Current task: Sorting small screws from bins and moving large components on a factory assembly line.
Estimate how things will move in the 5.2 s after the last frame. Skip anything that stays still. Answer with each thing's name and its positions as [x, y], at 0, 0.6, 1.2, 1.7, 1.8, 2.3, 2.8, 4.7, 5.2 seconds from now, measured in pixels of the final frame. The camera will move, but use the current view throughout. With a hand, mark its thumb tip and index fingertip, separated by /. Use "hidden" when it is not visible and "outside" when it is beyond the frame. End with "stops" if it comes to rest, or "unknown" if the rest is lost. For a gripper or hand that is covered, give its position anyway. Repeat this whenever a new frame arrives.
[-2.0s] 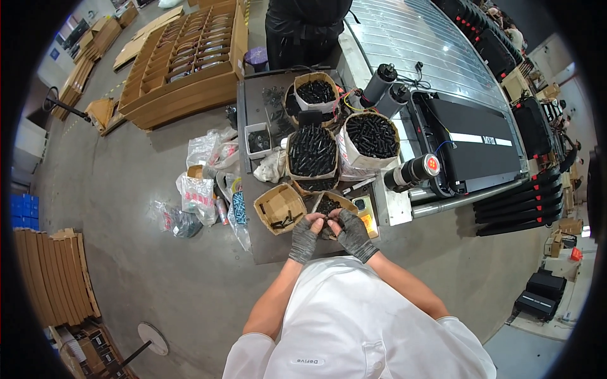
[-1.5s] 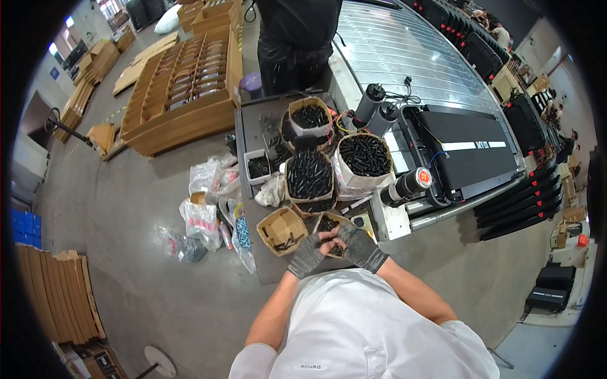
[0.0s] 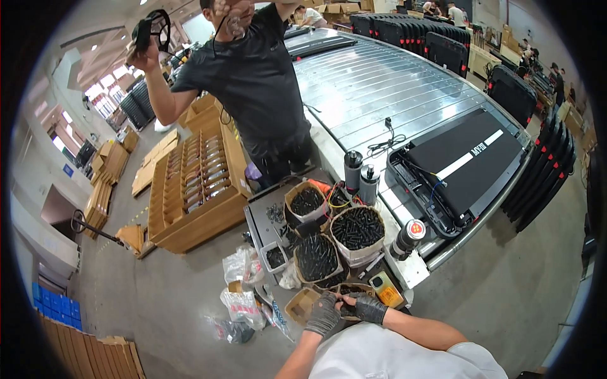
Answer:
handful of black screws: [342, 299] [337, 294] [334, 280] [323, 250] [326, 250] hidden hidden hidden hidden
handful of black screws: hidden hidden hidden hidden hidden hidden hidden [336, 316] [353, 307]
left hand: [340, 302]/[340, 297] [336, 294]/[335, 290] [331, 279]/[330, 276] [329, 252]/[327, 250] [331, 251]/[330, 250] [305, 276]/[303, 272] [326, 311]/[320, 305] [338, 316]/[336, 312] [351, 310]/[351, 305]
right hand: [345, 297]/[335, 300] [341, 295]/[337, 291] [344, 281]/[340, 277] [368, 288]/[364, 286] [369, 289]/[365, 287] [373, 294]/[369, 292] [370, 302]/[368, 302] [359, 299]/[358, 297] [364, 298]/[361, 294]

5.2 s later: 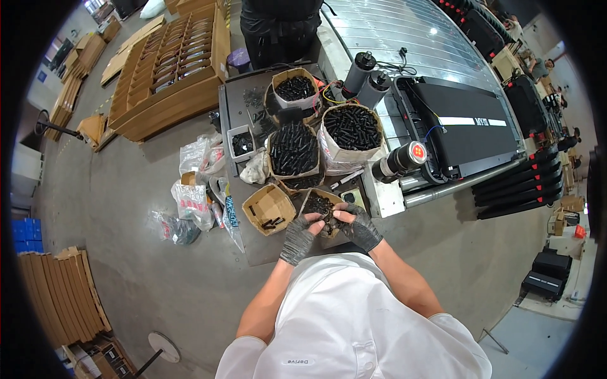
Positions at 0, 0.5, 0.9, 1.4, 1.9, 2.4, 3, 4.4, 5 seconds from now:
handful of black screws: [322, 221] [328, 218] [334, 217] [335, 222] [339, 228] [302, 244] [303, 250] [307, 243] [298, 244]
left hand: [321, 224]/[321, 218] [323, 222]/[325, 216] [327, 222]/[329, 215] [329, 226]/[330, 220] [335, 231]/[338, 229] [301, 246]/[305, 241] [301, 252]/[305, 247] [305, 249]/[307, 235] [297, 247]/[298, 240]
right hand: [339, 213]/[335, 208] [342, 213]/[341, 209] [347, 216]/[345, 212] [346, 218]/[345, 214] [345, 228]/[343, 223] [336, 218]/[333, 214] [324, 221]/[325, 218] [335, 216]/[332, 213] [331, 221]/[331, 220]

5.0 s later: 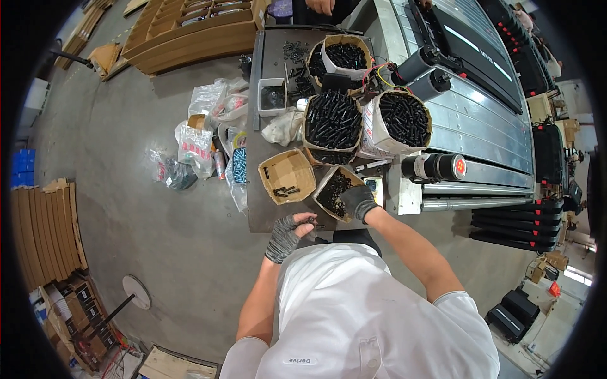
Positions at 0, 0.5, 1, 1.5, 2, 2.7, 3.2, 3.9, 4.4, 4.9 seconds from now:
handful of black screws: [312, 223] [334, 207] [338, 204] [346, 202] [349, 202] [333, 135] hidden hidden hidden hidden
left hand: [311, 226]/[313, 217] [329, 210]/[331, 199] [333, 208]/[334, 198] [342, 208]/[344, 197] [349, 208]/[350, 193] [298, 194]/[300, 189] [275, 191]/[276, 182] [292, 193]/[291, 184] [291, 176]/[292, 171] [291, 183]/[297, 175]
right hand: [345, 203]/[345, 202] [347, 212]/[345, 216] [351, 210]/[349, 204] [352, 209]/[352, 201] [360, 203]/[359, 198] [336, 141]/[332, 135] [339, 154]/[332, 144] [349, 186]/[349, 179] [359, 219]/[361, 215] [357, 225]/[357, 221]

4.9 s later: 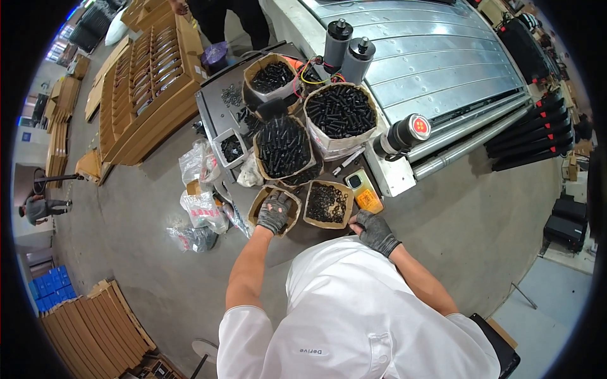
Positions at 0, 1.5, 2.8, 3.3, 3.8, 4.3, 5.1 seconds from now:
handful of black screws: hidden [310, 224] [322, 212] [325, 210] [329, 208] [322, 219] [336, 214]
left hand: [285, 212]/[288, 201] [312, 227]/[309, 221] [319, 212]/[319, 207] [320, 208]/[322, 203] [327, 207]/[328, 200] [316, 216]/[318, 214] [330, 213]/[330, 213]
right hand: [354, 226]/[354, 223] [332, 200]/[326, 202] [336, 207]/[330, 204] [334, 210]/[332, 203] [338, 209]/[333, 204] [351, 211]/[336, 201] [344, 217]/[336, 204]

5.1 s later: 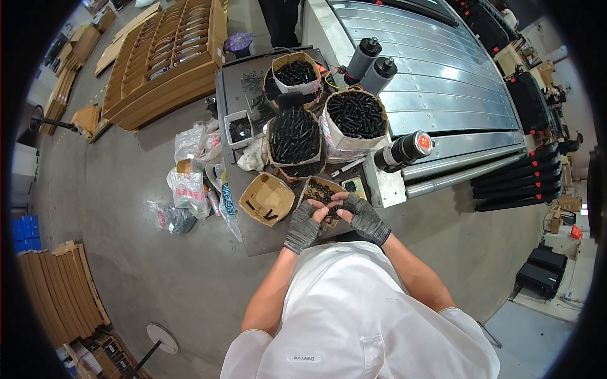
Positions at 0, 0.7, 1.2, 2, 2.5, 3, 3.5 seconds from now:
handful of black screws: [331, 210] [327, 209] [327, 208] [327, 206] [323, 206] [319, 206] [324, 197]
left hand: [325, 208]/[324, 209] [320, 206]/[322, 208] [323, 208]/[325, 207] [321, 205]/[325, 205] [317, 206]/[321, 203] [314, 207]/[317, 204] [318, 202]/[319, 195]
right hand: [339, 213]/[333, 200] [336, 210]/[333, 204] [334, 210]/[333, 207] [334, 204]/[332, 204] [330, 207]/[328, 203] [323, 209]/[325, 203] [323, 201]/[321, 193]

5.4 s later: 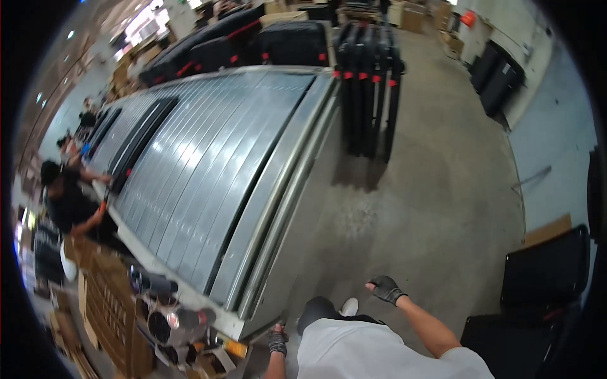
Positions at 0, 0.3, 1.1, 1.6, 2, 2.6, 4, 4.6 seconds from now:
black treadmill deck: [393, 99] [393, 99] [391, 88] [376, 103] [390, 105] [398, 115] [376, 193] [316, 201]
left hand: [278, 324]/[283, 328] [324, 248]/[323, 249] [408, 40]/[408, 35] [390, 38]/[390, 35] [412, 40]/[408, 35] [424, 58]/[419, 43] [361, 221]/[355, 212] [209, 283]/[207, 285]
right hand: [369, 287]/[370, 285] [418, 298]/[420, 299] [442, 198]/[442, 201] [443, 93]/[441, 97] [409, 50]/[408, 47] [437, 69]/[434, 72] [400, 149]/[396, 148] [320, 118]/[319, 109]

